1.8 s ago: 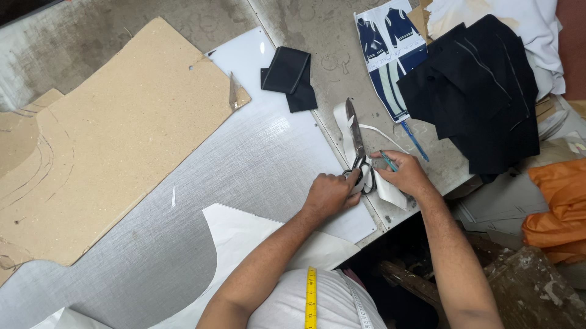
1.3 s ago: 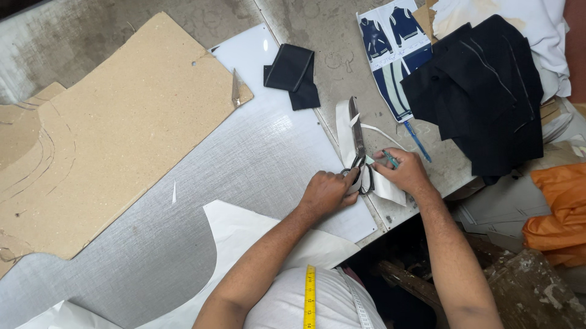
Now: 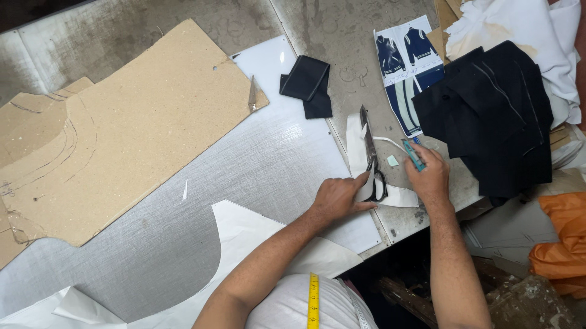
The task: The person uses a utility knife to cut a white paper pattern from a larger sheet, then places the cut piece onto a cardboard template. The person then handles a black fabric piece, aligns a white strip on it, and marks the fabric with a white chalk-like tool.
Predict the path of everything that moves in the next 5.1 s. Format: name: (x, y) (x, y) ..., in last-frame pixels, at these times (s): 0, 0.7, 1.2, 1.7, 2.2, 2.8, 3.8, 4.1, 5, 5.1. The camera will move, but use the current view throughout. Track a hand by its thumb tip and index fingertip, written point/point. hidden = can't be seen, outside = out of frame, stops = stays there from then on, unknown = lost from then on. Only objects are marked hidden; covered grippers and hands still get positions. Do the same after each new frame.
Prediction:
teal utility knife: (413, 155) (375, 268) stops
short white paper strip: (365, 190) (269, 209) (271, 212) (270, 203) (273, 204) (246, 200) (282, 234) (277, 216) (368, 244) (368, 247)
large cardboard template with torn corner: (133, 137) (133, 137) (149, 126) (101, 144) outside outside stops
cardboard template with red mark: (35, 119) (35, 119) (35, 119) (35, 119) (35, 119) (13, 162) (114, 209) (143, 206) (146, 218) (146, 218)
small cardboard yoke template: hidden (7, 241) (7, 241) (7, 241) (7, 241) (88, 169) (156, 233) (177, 226) (308, 209) (315, 210)
left hand: (374, 208)/(364, 175) (265, 213)/(256, 193) (120, 228)/(67, 239) outside outside (53, 242)/(10, 208) (123, 270)/(134, 244) (139, 234)/(114, 193) (264, 250)/(262, 226) (248, 259)/(249, 240)
right hand: (406, 157)/(410, 141) (270, 214)/(269, 208) (270, 220)/(275, 216) (263, 206)/(263, 193) (273, 213)/(278, 208) (246, 207)/(245, 197) (285, 216)/(269, 202) (262, 226)/(256, 218) (346, 250)/(349, 234) (347, 255)/(350, 241)

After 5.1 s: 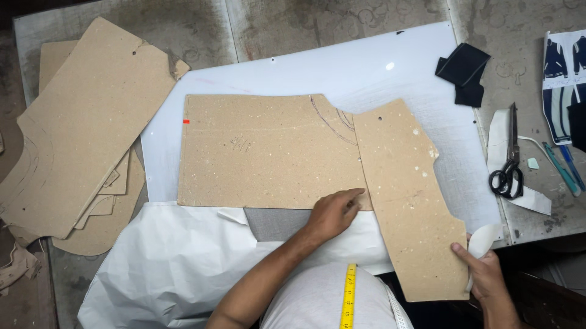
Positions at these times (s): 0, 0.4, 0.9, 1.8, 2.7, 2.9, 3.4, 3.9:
short white paper strip: (482, 243) (464, 252) (460, 246) hidden (475, 231) (472, 227) (465, 214) (474, 237)
large white paper sheet: (215, 260) (215, 260) (215, 260) (215, 260) (268, 247) (203, 234) (206, 109) (180, 82)
small cardboard yoke template: (412, 201) (408, 205) (408, 202) (380, 189) (430, 193) (438, 192) (440, 206) (440, 206)
left hand: (359, 207)/(361, 192) (292, 222)/(295, 214) (382, 168)/(381, 141) (317, 232)/(307, 219) (247, 253)/(238, 250) (122, 215)/(116, 216) (110, 7)/(119, 31) outside/(117, 4)
right hand: (454, 246)/(455, 235) (442, 252)/(444, 244) (438, 246)/(445, 239) (391, 198)/(396, 196) (452, 228)/(456, 227) (449, 228)/(461, 227) (443, 214)/(449, 218) (447, 233)/(453, 229)

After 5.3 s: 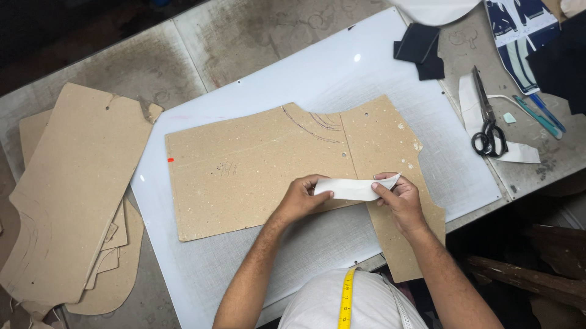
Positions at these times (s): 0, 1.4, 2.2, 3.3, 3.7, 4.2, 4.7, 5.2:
short white paper strip: (355, 188) (360, 122) (336, 140) (245, 148) (255, 149) (268, 147) (232, 153) (353, 124)
small cardboard yoke template: (392, 174) (392, 174) (396, 189) (438, 207) (398, 189) (391, 192) stops
left hand: (331, 193)/(330, 186) (347, 159)/(344, 133) (331, 155)/(317, 139) (253, 168)/(247, 162) (258, 171)/(254, 166) (266, 169)/(265, 164) (234, 173)/(230, 166) (337, 140)/(347, 127)
right hand: (375, 185)/(376, 177) (373, 122)/(377, 116) (446, 256)/(465, 247) (427, 89)/(427, 88) (380, 111)/(394, 82) (351, 149)/(357, 124) (352, 150)/(357, 124) (387, 122)/(386, 115)

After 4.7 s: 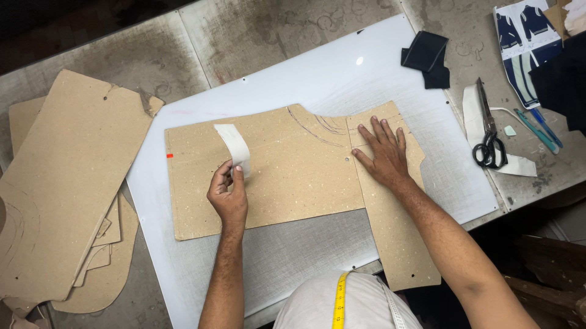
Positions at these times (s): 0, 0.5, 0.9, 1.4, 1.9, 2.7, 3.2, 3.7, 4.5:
short white paper strip: (236, 148) (356, 127) (356, 126) (352, 126) (353, 124) stops
left hand: (237, 168)/(233, 161) (340, 142)/(351, 130) (360, 155)/(353, 130) (352, 163)/(337, 135) (349, 159)/(338, 132) (353, 163)/(337, 131) (353, 161)/(338, 133) (353, 159)/(338, 131) (359, 161)/(344, 129)
right hand: (354, 152)/(360, 127) (391, 127)/(389, 120) (379, 125)/(390, 116) (382, 121)/(394, 118) (379, 127)/(397, 114) (379, 125)/(399, 108) stops

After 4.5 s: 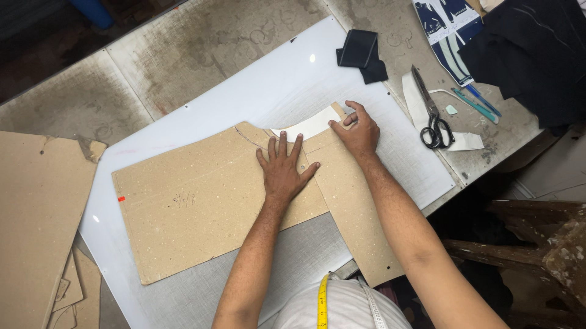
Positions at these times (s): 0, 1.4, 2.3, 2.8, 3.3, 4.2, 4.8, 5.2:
black-handled scissors: (432, 112) (432, 115) (427, 107) (424, 82) (442, 75) stops
short white paper strip: (309, 127) (306, 129) (304, 134) (302, 139) (316, 159) (328, 251) (293, 251) (296, 243)
long curved white paper strip: (418, 115) (418, 115) (418, 115) (418, 115) (397, 114) (445, 116) (426, 105) (337, 172)
left hand: (319, 166)/(299, 137) (315, 167)/(296, 140) (313, 173)/(295, 144) (313, 176)/(294, 148) (304, 171)/(296, 160) (317, 256)/(310, 237) (289, 226)/(295, 210) (331, 215)/(326, 186)
right hand: (332, 125)/(347, 106) (439, 139)/(447, 127) (427, 128)/(436, 112) (429, 103)/(433, 89) (407, 118)/(418, 99) (412, 114)/(434, 98) (434, 120)/(439, 113) (353, 170)/(349, 160)

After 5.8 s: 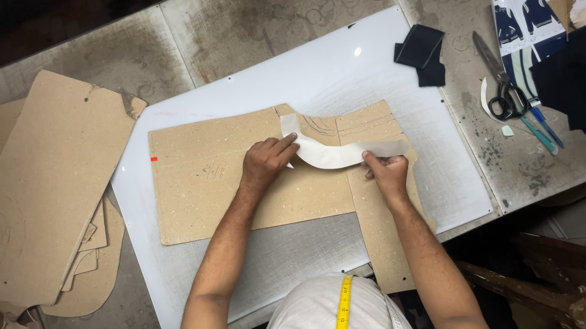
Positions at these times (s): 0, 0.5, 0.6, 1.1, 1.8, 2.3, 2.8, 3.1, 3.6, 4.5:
short white paper strip: (289, 165) (255, 148) (256, 148) (255, 149) (256, 146) (257, 146) (257, 144) (255, 144) (254, 143) (258, 139)
long curved white paper strip: (337, 157) (336, 140) (337, 140) (336, 141) (336, 140) (335, 139) (336, 139) (334, 141) (333, 140) (338, 129)
left hand: (289, 147)/(294, 144) (305, 141)/(293, 124) (305, 141)/(291, 122) (302, 139)/(289, 121) (302, 139)/(291, 122) (304, 139)/(291, 120) (303, 138)/(294, 118) (304, 140)/(293, 120) (306, 141)/(293, 120) (307, 146)/(302, 130)
right hand: (365, 154)/(367, 153) (371, 133)/(374, 135) (373, 132)/(376, 135) (371, 134)/(374, 135) (371, 138)/(374, 139) (375, 135)/(378, 139) (392, 126)/(397, 119) (386, 138)/(389, 139) (391, 136)/(401, 123) (363, 151)/(374, 134)

